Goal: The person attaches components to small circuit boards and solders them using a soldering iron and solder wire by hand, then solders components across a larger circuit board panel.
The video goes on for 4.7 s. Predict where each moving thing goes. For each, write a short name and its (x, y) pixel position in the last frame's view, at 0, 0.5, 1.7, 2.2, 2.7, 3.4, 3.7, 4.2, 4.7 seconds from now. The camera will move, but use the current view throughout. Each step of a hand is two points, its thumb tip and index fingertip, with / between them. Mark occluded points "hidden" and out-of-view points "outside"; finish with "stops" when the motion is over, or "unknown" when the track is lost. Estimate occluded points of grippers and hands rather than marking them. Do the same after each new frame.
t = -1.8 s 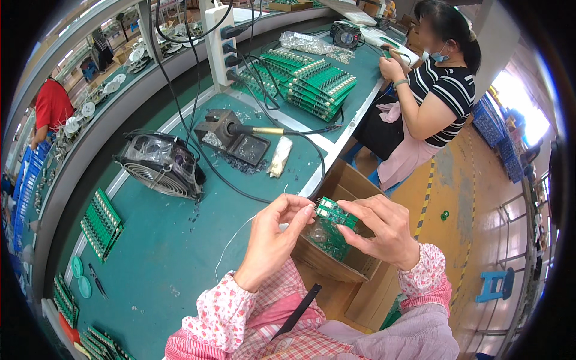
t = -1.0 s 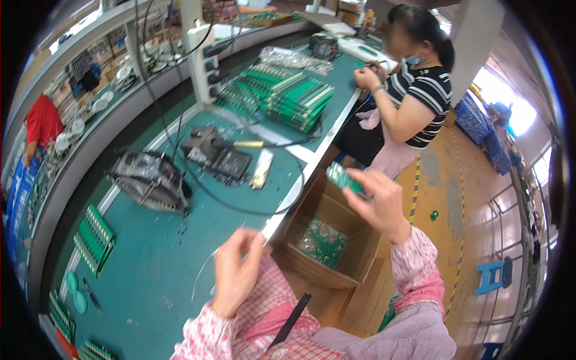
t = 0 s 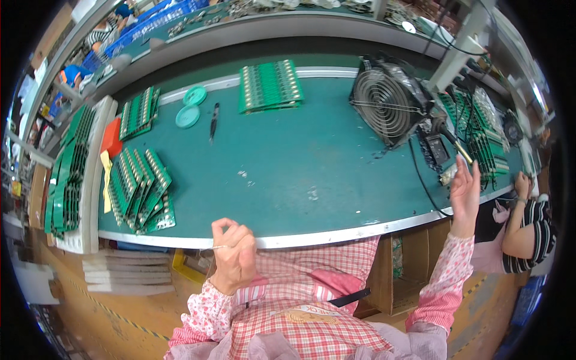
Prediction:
soldering iron: (453, 142) (462, 148) (336, 204) (311, 213) (370, 211) (331, 178) (318, 201) (271, 242) (263, 241)
solder wire: (220, 247) (214, 219) hidden hidden (270, 224) (218, 238) (224, 235) (234, 231) (235, 231)
large green circuit board panel: (118, 187) (118, 187) (124, 178) (190, 195) (324, 221) (307, 201) (311, 195) stops
left hand: (251, 243)/(248, 253) (248, 215)/(249, 195) (142, 182)/(114, 157) (243, 212)/(248, 143) (323, 262)/(308, 191) (256, 242)/(244, 257) (263, 239)/(254, 251) (270, 233)/(261, 244) (272, 233)/(263, 243)
right hand: (474, 163)/(460, 156) (479, 149)/(471, 146) (334, 218)/(331, 215) (297, 213)/(301, 206) (345, 220)/(360, 192) (328, 207)/(330, 175) (332, 215)/(330, 203) (303, 253)/(306, 245) (297, 249)/(299, 242)

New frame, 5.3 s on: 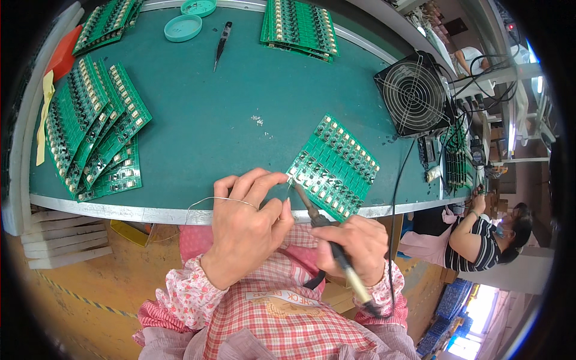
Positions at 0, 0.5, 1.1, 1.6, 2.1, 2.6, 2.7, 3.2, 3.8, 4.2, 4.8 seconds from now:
soldering iron: (331, 241) (458, 174) (399, 203) (363, 176) (363, 223) (355, 229) (347, 234) (362, 236) (363, 168) (360, 166) (384, 197)
right hand: (328, 238)/(323, 231) (458, 163)/(457, 156) (410, 198)/(402, 196) (373, 161)/(367, 171) (351, 219)/(359, 217) (342, 227)/(346, 219) (332, 230)/(339, 224) (347, 230)/(350, 227) (374, 152)/(364, 162) (368, 150)/(360, 161) (393, 187)/(383, 191)

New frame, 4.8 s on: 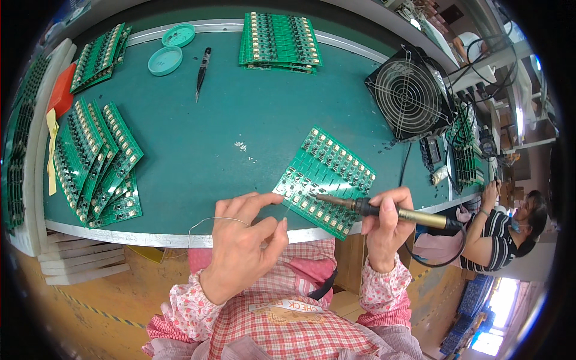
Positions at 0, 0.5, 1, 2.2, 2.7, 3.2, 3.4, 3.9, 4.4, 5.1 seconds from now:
soldering iron: (376, 210) (355, 245) (343, 254) (351, 258) (341, 264) (339, 263) (360, 255) (346, 256) (365, 257) (362, 248)
solder wire: (225, 218) (233, 217) (233, 217) hidden (243, 220) (242, 219) (244, 217) (245, 215) (242, 216) (252, 217)
large green circuit board panel: (325, 181) (325, 181) (325, 181) (325, 181) (325, 181) (323, 174) (325, 174) (325, 174) (321, 168) (318, 168)
right hand: (385, 199)/(376, 204) (340, 239)/(348, 235) (327, 248)/(333, 243) (337, 252)/(344, 248) (327, 257)/(331, 253) (326, 257)/(329, 253) (346, 251)/(352, 247) (331, 251)/(337, 246) (351, 253)/(356, 249) (352, 244)/(355, 240)

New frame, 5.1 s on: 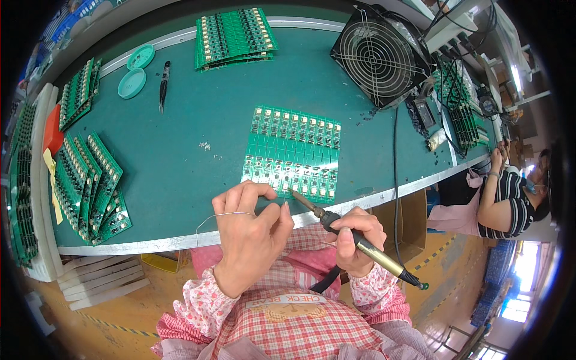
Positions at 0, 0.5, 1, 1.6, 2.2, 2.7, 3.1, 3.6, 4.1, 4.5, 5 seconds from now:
soldering iron: (347, 232) (331, 243) (380, 221) (452, 123) (336, 241) (327, 243) (313, 249) (328, 194) (339, 225) (345, 252) (322, 261)
solder wire: (229, 213) (229, 211) (237, 207) (200, 206) (213, 228) (213, 227) (214, 227) (214, 228) (200, 229) (211, 239) (215, 236)
large green circuit board panel: (292, 154) (292, 154) (292, 154) (281, 160) (275, 161) (275, 161) (271, 156) (272, 157) (270, 173) stops
left hand: (281, 210)/(273, 221) (280, 211)/(272, 220) (287, 199)/(283, 191) (246, 198)/(247, 195) (261, 221)/(255, 225) unknown
right hand: (334, 229)/(338, 224) (321, 243)/(322, 237) (386, 220)/(380, 214) (443, 113)/(446, 106) (314, 242)/(323, 233) (307, 240)/(315, 233) (304, 245)/(300, 243) (317, 210)/(320, 188) (318, 248)/(339, 215) (328, 251)/(339, 241) (308, 259)/(311, 253)

